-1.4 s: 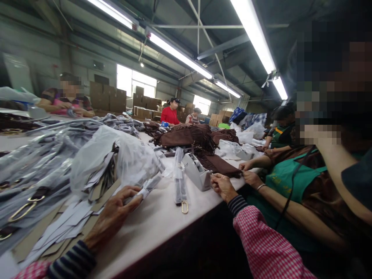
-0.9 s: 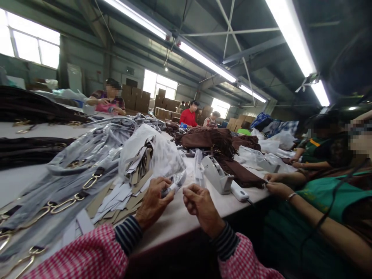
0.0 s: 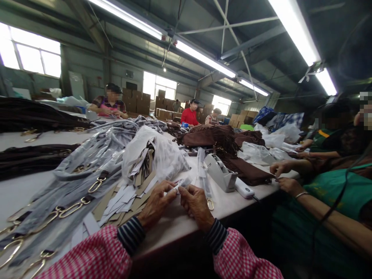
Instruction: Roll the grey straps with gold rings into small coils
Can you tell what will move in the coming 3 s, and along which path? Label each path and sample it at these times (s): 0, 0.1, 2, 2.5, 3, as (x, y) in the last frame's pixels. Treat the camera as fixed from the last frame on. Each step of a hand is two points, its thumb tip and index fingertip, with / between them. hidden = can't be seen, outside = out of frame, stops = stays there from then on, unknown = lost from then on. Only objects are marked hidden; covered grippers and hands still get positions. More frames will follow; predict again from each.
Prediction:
grey strap with gold rings: (205, 178) (205, 178) hidden (214, 208) (179, 267)
left hand: (176, 189)/(175, 197) (177, 187)/(176, 197) (162, 194)/(158, 200) (179, 200)/(177, 211) unknown

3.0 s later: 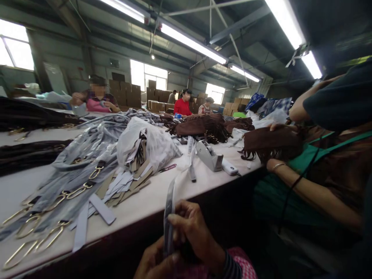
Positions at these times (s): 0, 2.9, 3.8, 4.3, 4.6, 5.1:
grey strap with gold rings: (169, 219) (118, 239) hidden hidden (198, 184) (192, 171)
right hand: (168, 214)/(171, 216) (140, 242)/(152, 241) unknown

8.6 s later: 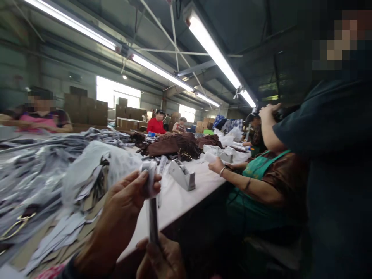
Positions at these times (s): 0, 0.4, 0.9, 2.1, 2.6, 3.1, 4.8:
grey strap with gold rings: (149, 181) (147, 233) (143, 187) (126, 216) (131, 220) (133, 226) (132, 224)
right hand: (152, 241)/(137, 245) (165, 212)/(169, 205) (145, 213)/(143, 223) (168, 221)/(168, 218) (159, 224)/(156, 225) (142, 237)/(143, 234) (146, 227)/(149, 232)

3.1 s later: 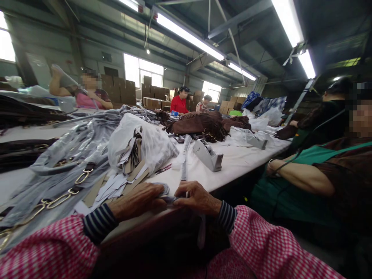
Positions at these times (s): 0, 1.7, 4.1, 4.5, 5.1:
grey strap with gold rings: (165, 193) (164, 191) (170, 175) (175, 184) (171, 181)
right hand: (173, 203)/(174, 201) (177, 197)/(179, 201) (166, 190)/(163, 194) (173, 194)/(172, 176) (169, 192)/(167, 177)

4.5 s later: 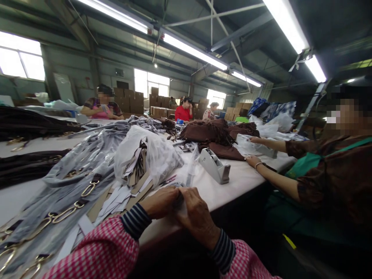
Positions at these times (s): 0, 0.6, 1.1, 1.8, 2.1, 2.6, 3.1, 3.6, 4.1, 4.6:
grey strap with gold rings: (180, 198) (175, 196) (175, 196) (180, 202) (174, 199) (175, 196) (176, 193) (177, 189) (177, 189) (179, 196)
tan and white cardboard strip: hidden hidden hidden hidden hidden (135, 200) (143, 197) (187, 161) (198, 207) (192, 209)
left hand: (172, 203)/(179, 203) (169, 201)/(176, 197) (173, 208)/(180, 200) (177, 211)/(180, 207) (179, 211)/(181, 207) (177, 207)/(182, 197) (180, 208)/(183, 200) (176, 198)/(172, 204) (176, 178)/(179, 187) (179, 188)/(178, 197)
right hand: (177, 210)/(177, 190) (174, 208)/(171, 190) (180, 210)/(174, 203) (194, 204)/(181, 206) (168, 192)/(166, 197) (145, 190)/(146, 193) (142, 191)/(142, 191) (178, 164)/(182, 169) (194, 206)/(190, 209) (185, 204)/(180, 203)

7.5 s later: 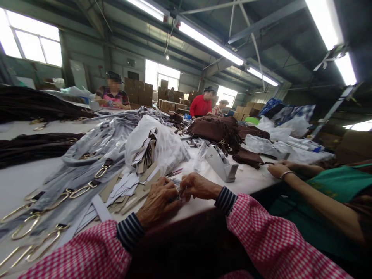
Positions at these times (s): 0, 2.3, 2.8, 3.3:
grey strap with gold rings: (177, 190) (181, 188) (178, 180) (176, 177)
tan and white cardboard strip: (179, 197) (183, 192) (178, 181) (178, 179)
left hand: (185, 202)/(185, 200) (183, 195)/(180, 198) (180, 182)/(177, 186) (179, 179)/(175, 184)
right hand: (182, 197)/(181, 198) (232, 160)/(234, 162) (235, 168)/(240, 173) (195, 180)/(197, 188)

